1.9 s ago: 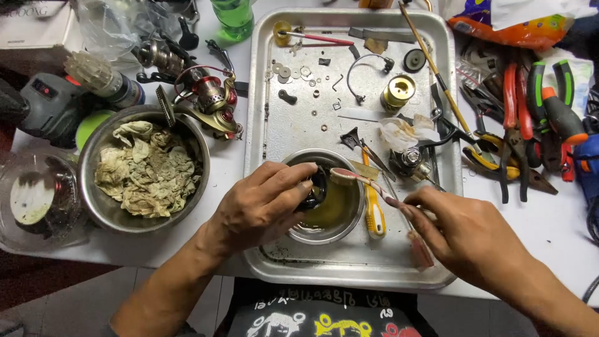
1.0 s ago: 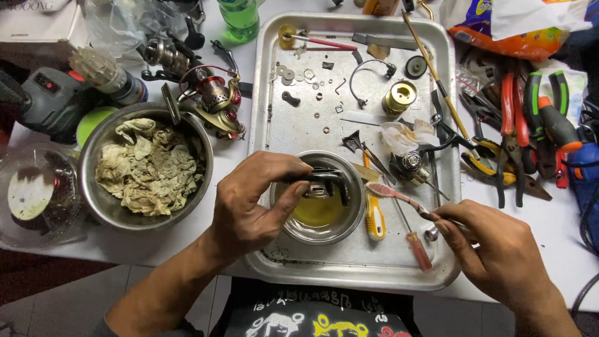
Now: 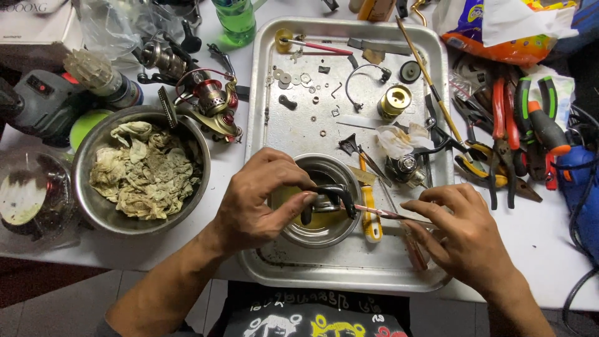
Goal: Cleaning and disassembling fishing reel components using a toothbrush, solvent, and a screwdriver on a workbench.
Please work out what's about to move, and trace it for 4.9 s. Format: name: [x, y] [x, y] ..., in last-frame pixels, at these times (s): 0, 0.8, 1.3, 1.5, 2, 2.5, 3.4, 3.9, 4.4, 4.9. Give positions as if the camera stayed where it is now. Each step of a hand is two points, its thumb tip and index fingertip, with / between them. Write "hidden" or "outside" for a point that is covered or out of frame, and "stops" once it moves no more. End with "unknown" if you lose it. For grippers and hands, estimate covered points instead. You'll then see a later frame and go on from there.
black reel rotor: [328, 199] [323, 193] [333, 182] [335, 181] [337, 176] [334, 177] [317, 184] [328, 197] [329, 215] [331, 218]
red and white toothbrush: [393, 216] [374, 209] stops
left hand: [314, 199]/[312, 189] [313, 194]/[306, 187] [321, 166]/[322, 169] [323, 165]/[325, 171] [325, 205]/[322, 147] [326, 201]/[321, 158] [332, 210]/[318, 161] [334, 230]/[329, 168] [332, 237]/[336, 184] [336, 240]/[337, 187]
right hand: [407, 224]/[408, 204] [417, 178]/[418, 161] [364, 200]/[354, 137] [354, 195]/[345, 161] [356, 195]/[350, 170] [357, 191]/[351, 178] [339, 208]/[335, 175] [350, 217]/[339, 186] [348, 245]/[346, 210] [348, 243]/[347, 211]

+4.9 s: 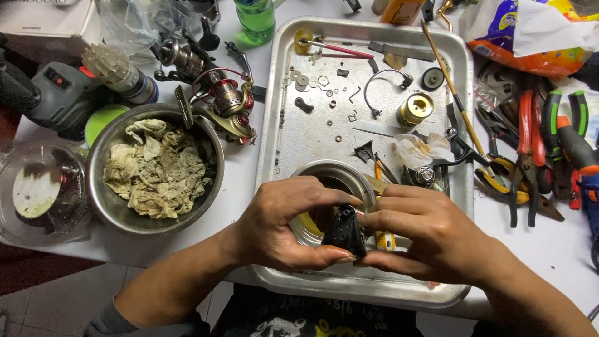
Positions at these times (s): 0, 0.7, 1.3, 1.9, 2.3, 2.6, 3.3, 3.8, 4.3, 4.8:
black reel rotor: [344, 232] [342, 233] [342, 232] [343, 224] [334, 198] [332, 195] [332, 192] [331, 193] [332, 192] [309, 174]
red and white toothbrush: [394, 229] [394, 229] [394, 229] [394, 229] [394, 229] [394, 229] [404, 228] [383, 262] stops
left hand: [349, 257]/[353, 202] [359, 261]/[357, 207] [352, 260]/[353, 205] [354, 259]/[354, 193] [350, 223]/[341, 173] [349, 220]/[340, 169] [345, 217]/[339, 167] [345, 217]/[339, 167] [343, 215]/[338, 166] [320, 192]/[303, 147]
right hand: [360, 260]/[361, 226] [359, 235]/[348, 211] [356, 249]/[349, 221] [357, 240]/[348, 212] [429, 158]/[440, 143] [426, 168]/[434, 158] [417, 244]/[424, 233] [391, 278]/[407, 273] [482, 212]/[494, 202] [500, 130]/[509, 130]

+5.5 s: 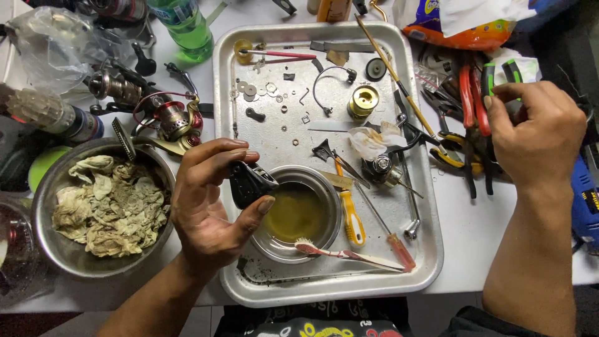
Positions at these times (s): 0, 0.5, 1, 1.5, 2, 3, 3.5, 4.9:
black reel rotor: [251, 183] [262, 186] [267, 188] [281, 195] [283, 193] [283, 196] stops
large red-handled pliers: [473, 122] [473, 122] [473, 122] [473, 122] [473, 122] [473, 122] [473, 122] [482, 78]
green and black pliers: [500, 80] [500, 80] [500, 80] [500, 80] [500, 80] [500, 80] [500, 80] [520, 75]
left hand: [267, 197]/[238, 155] [279, 201]/[254, 158] [283, 201]/[260, 160] [296, 212]/[279, 167] [298, 212]/[280, 164] [299, 214]/[281, 167] stops
right hand: [490, 96]/[499, 92] [443, 121]/[450, 110] [412, 155]/[420, 149] [410, 156]/[415, 149] [373, 224]/[392, 215] [454, 136]/[468, 132] [487, 108]/[494, 105] [502, 79]/[520, 51]

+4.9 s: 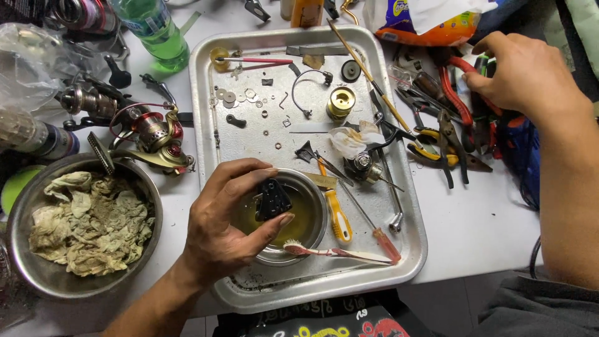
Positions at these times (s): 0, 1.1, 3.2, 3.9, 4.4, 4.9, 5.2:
black reel rotor: [272, 199] [282, 206] [276, 211] [274, 204] stops
orange and black screwdriver: [485, 98] [485, 98] [485, 98] [485, 98] [491, 86] [507, 90] [507, 90]
large red-handled pliers: [452, 75] [451, 120] stops
green and black pliers: [485, 70] [476, 89] stops
right hand: [469, 75]/[484, 48] [516, 64]/[521, 48] unknown

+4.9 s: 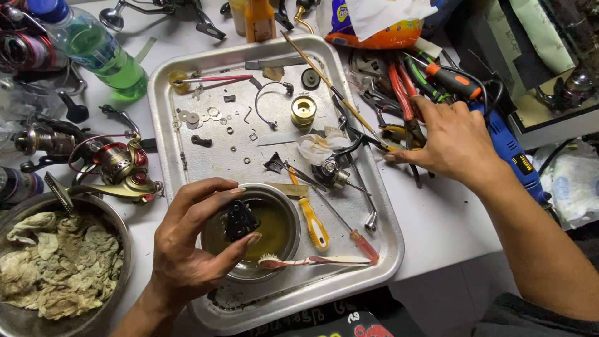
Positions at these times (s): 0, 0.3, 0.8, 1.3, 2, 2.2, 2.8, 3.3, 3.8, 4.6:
black reel rotor: [241, 221] [242, 220] [242, 222] [242, 219] [244, 214] [243, 210] [223, 204] [238, 206] [235, 219] [224, 219]
clear-handled screwdriver: hidden hidden hidden hidden hidden hidden hidden hidden [403, 171] [289, 128]
orange and black screwdriver: [454, 81] [454, 81] [446, 81] [444, 88] [450, 145] stops
large red-handled pliers: [408, 112] [408, 112] [408, 112] [393, 93] [401, 118] stops
green and black pliers: [426, 84] [426, 84] [426, 84] [422, 99] [430, 137] stops
yellow and black pliers: [398, 142] [393, 147] [381, 162] stops
small red and black pliers: [453, 129] [453, 129] [428, 161] [428, 161] hidden hidden hidden hidden hidden hidden
left hand: [254, 233]/[235, 192] [255, 232]/[236, 192] [256, 234]/[237, 193] [255, 233]/[238, 190] [258, 228]/[241, 186] [257, 223]/[240, 183] [238, 215]/[215, 175] [252, 220]/[232, 179] [255, 235]/[235, 190] [239, 238]/[237, 191]
right hand: [386, 154]/[415, 99] [386, 159]/[411, 119] [431, 87]/[453, 63] [403, 121]/[428, 87] [390, 170]/[402, 171] [373, 179]/[393, 181] [370, 183]/[374, 171] [368, 186]/[382, 176] [406, 179]/[418, 173] [299, 109]/[301, 94]

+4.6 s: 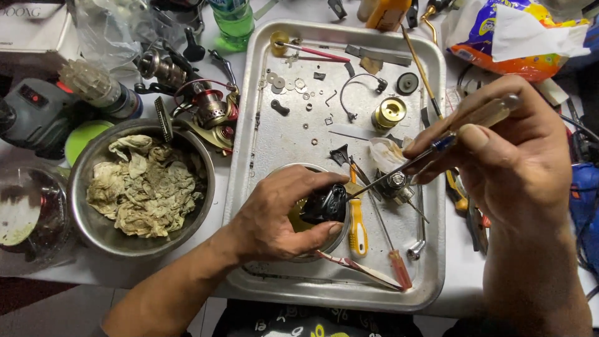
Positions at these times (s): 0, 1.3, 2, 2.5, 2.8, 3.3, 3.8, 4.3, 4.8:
black reel rotor: [325, 204] [323, 204] [321, 204] [317, 209] [317, 210] [315, 212] [318, 212] [315, 215] [310, 214]
clear-handled screwdriver: [440, 143] [420, 144] [410, 142] [393, 145] [387, 144] [391, 144] [396, 147] [404, 149] [399, 149]
left hand: [335, 228]/[345, 181] [331, 226]/[344, 179] [330, 227]/[343, 181] [325, 232]/[345, 185] [325, 234]/[346, 190] [325, 232]/[345, 190] [325, 233]/[345, 188] [326, 235]/[345, 195] [323, 229]/[342, 193]
right hand: [469, 130]/[468, 113] [424, 143]/[427, 129] [419, 134]/[416, 124] [403, 131]/[398, 126] [394, 132]/[391, 122] [397, 128]/[394, 126] [404, 135]/[399, 132] [414, 138]/[410, 134] [412, 136]/[406, 130]

